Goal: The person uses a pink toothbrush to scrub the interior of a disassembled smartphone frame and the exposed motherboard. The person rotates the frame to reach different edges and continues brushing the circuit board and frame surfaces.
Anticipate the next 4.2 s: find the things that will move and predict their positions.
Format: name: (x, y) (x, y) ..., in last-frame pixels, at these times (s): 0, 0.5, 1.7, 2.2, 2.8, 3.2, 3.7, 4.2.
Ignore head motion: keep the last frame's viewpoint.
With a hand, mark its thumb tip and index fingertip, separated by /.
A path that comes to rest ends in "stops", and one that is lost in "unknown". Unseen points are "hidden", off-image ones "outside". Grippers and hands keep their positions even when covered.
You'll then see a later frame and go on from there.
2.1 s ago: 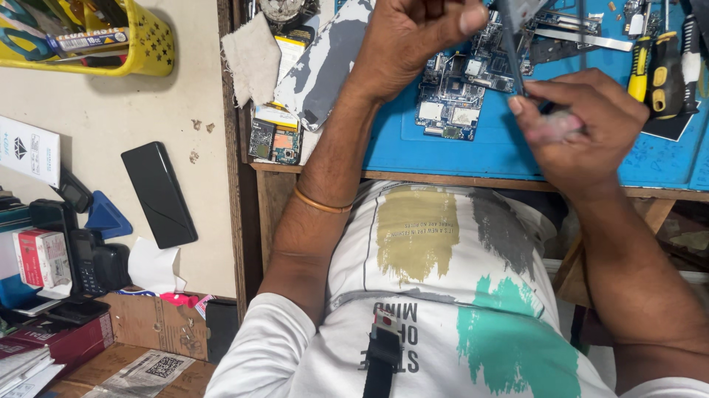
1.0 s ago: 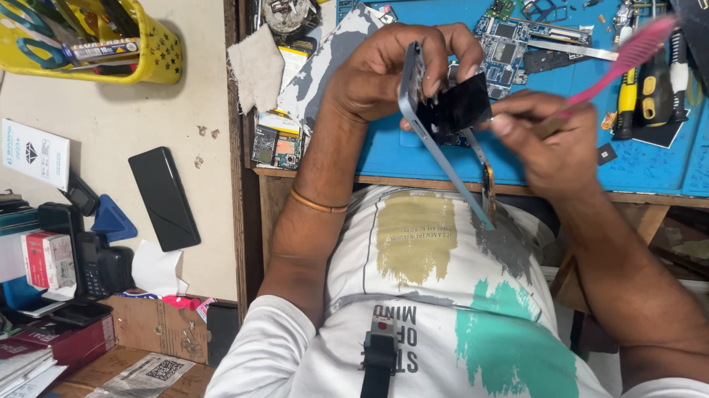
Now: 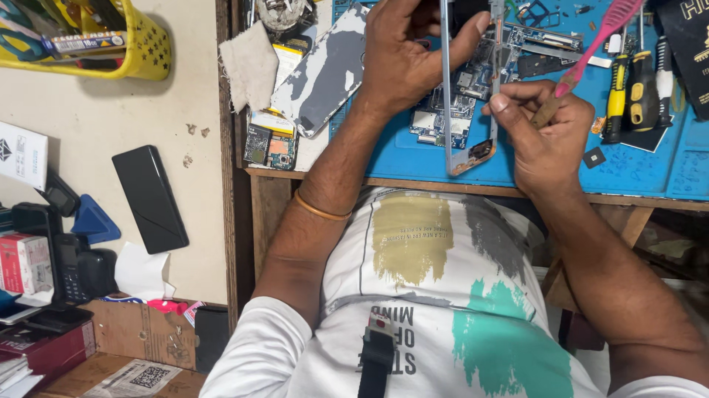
light blue smartphone frame: (472, 72) (479, 97) (479, 96) (470, 84) (478, 83) (487, 75) (468, 77) (463, 81)
pink toothbrush: (583, 64) (583, 61) (574, 61) (581, 56) (582, 57) (598, 56) (591, 58) (578, 58)
left hand: (478, 27)/outside (498, 63)/(493, 4) (498, 53)/outside (482, 36)/outside (496, 51)/outside (490, 64)/outside (492, 55)/outside (478, 21)/(477, 0)
right hand: (500, 98)/(501, 93) (509, 88)/(509, 86) (508, 91)/(501, 93) (503, 103)/(488, 103) (504, 106)/(490, 106) (516, 97)/(501, 95) (509, 102)/(498, 98) (500, 107)/(490, 101)

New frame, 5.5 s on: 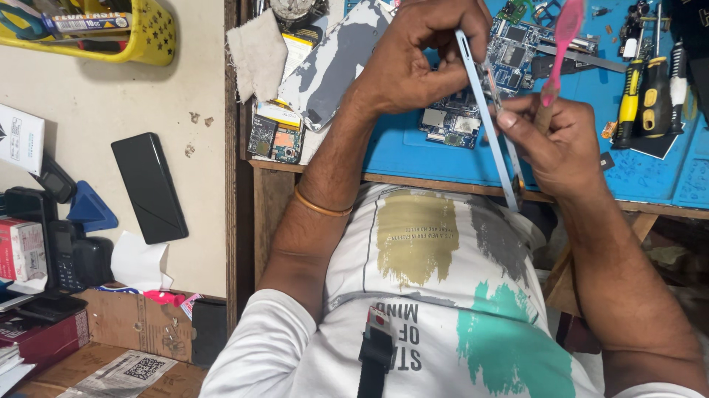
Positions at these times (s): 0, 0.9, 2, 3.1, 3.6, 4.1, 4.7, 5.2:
light blue smartphone frame: (492, 119) (511, 128) (520, 134) (505, 117) (485, 95) (466, 80) (470, 78) (463, 82)
pink toothbrush: (556, 69) (556, 70) (566, 70) (581, 65) (666, 90) hidden hidden hidden
left hand: (471, 65)/(473, 56) (497, 85)/(512, 60) (519, 111)/(546, 37) (508, 96)/(528, 19) (487, 75)/(490, 7) (464, 33)/outside (468, 32)/outside (461, 26)/(465, 26)
right hand: (504, 116)/(495, 111) (502, 115)/(496, 114) (510, 115)/(504, 125) (517, 110)/(507, 114) (605, 106)/(572, 139) (650, 322)/(615, 323) (619, 307)/(598, 302) (620, 305)/(608, 295)

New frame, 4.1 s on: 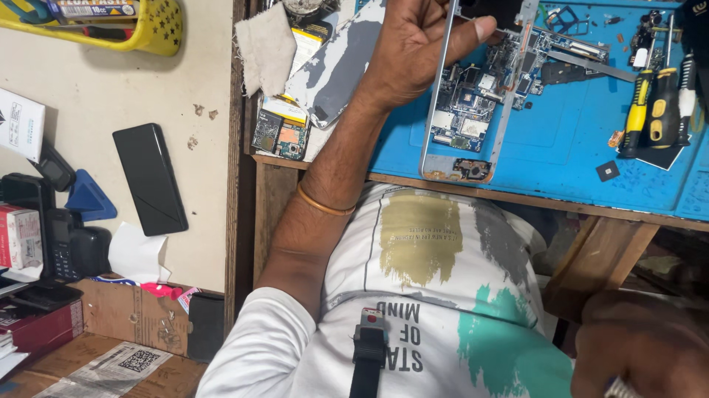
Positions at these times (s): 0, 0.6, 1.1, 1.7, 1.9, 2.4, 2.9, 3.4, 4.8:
light blue smartphone frame: (477, 80) (482, 78) (475, 82) (475, 54) (474, 61) (485, 85) (509, 95) (502, 93) (513, 124)
pink toothbrush: hidden hidden hidden (555, 78) (541, 87) (631, 48) (640, 57) (627, 58) (630, 50)
left hand: (478, 31)/outside (482, 31)/outside (476, 24)/(480, 24) outside/(427, 23) (446, 4)/(442, 25) (490, 46)/outside (500, 61)/outside (510, 47)/outside (507, 92)/outside
right hand: (651, 331)/(615, 330) (620, 315)/(599, 309) (622, 313)/(609, 302) (548, 113)/(555, 96) (533, 115)/(543, 101) (582, 87)/(597, 72) (550, 100)/(538, 100) (540, 100)/(533, 94) (545, 90)/(555, 96)

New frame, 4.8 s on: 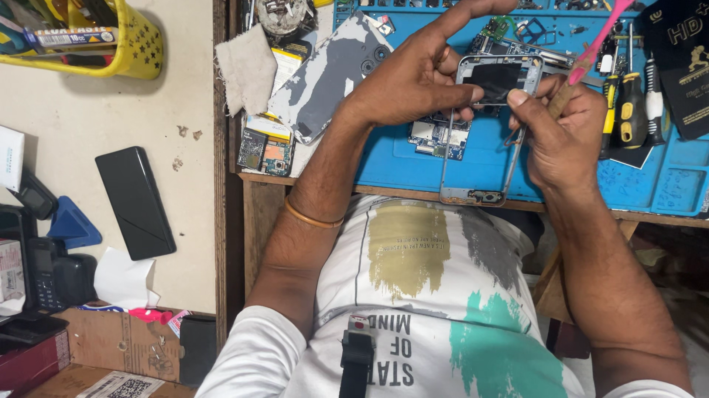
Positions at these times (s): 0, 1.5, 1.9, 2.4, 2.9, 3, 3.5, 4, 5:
pink toothbrush: (589, 55) (570, 56) (582, 56) (587, 52) (593, 51) (592, 53) (589, 55) (590, 58) (582, 57)
left hand: (478, 100)/(498, 2) (483, 79)/(498, 53) (488, 85)/(497, 73) (487, 79)/(497, 68) (482, 59)/(492, 44) (483, 60)/(493, 46) (483, 66)/(497, 50) (484, 66)/(499, 49) (487, 95)/(506, 35)
right hand: (515, 97)/(525, 101) (512, 95)/(508, 99) (514, 90)/(520, 91) (528, 83)/(524, 79) (528, 82)/(523, 70) (521, 89)/(524, 71) (515, 93)/(531, 66) (516, 92)/(537, 57) (508, 97)/(538, 51)

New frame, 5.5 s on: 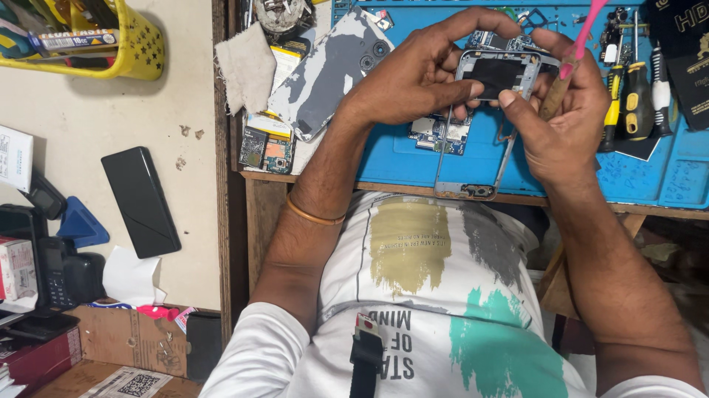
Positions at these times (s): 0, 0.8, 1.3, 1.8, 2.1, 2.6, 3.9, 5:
light blue smartphone frame: (484, 124) (490, 120) (490, 112) (490, 78) (486, 67) (501, 48) (496, 48) (489, 59)
pink toothbrush: (576, 51) (587, 48) (597, 43) (605, 44) (600, 44) (609, 46) (611, 46) (581, 92)
left hand: (483, 93)/(507, 32) (482, 61)/(504, 38) (478, 41)/(500, 27) (453, 13)/(473, 2) (436, 4)/(457, 11) (448, 12)/(457, 19) (447, 12)/(458, 16) (483, 59)/(491, 2)
right hand: (502, 94)/(536, 48) (539, 70)/(531, 54) (550, 68)/(536, 55) (548, 70)/(535, 64) (542, 74)/(532, 72) (544, 71)/(536, 79) (539, 78)/(530, 85) (496, 118)/(501, 109)

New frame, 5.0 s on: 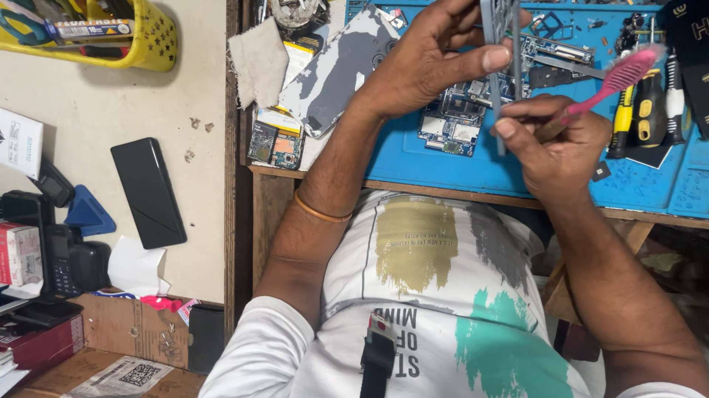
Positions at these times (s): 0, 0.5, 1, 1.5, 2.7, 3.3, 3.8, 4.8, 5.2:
light blue smartphone frame: (504, 61) (484, 84) (515, 42) (514, 40) (507, 42) (502, 40) (497, 44) (486, 50) (482, 43)
pink toothbrush: (596, 97) (609, 117) (636, 118) (636, 102) (635, 102) (632, 101) (629, 94) (617, 80) (617, 71)
left hand: (499, 61)/(509, 4) (415, 88)/(504, 28) (457, 1)/outside (465, 12)/outside (469, 20)/outside (467, 19)/outside (465, 18)/outside (459, 16)/outside (454, 7)/(440, 8)
right hand: (509, 121)/(514, 112) (528, 125)/(521, 124) (531, 106)/(537, 106) (538, 98)/(538, 100) (528, 103)/(531, 104) (526, 104)/(527, 105) (522, 104)/(524, 104) (514, 106)/(516, 90) (515, 103)/(514, 85)

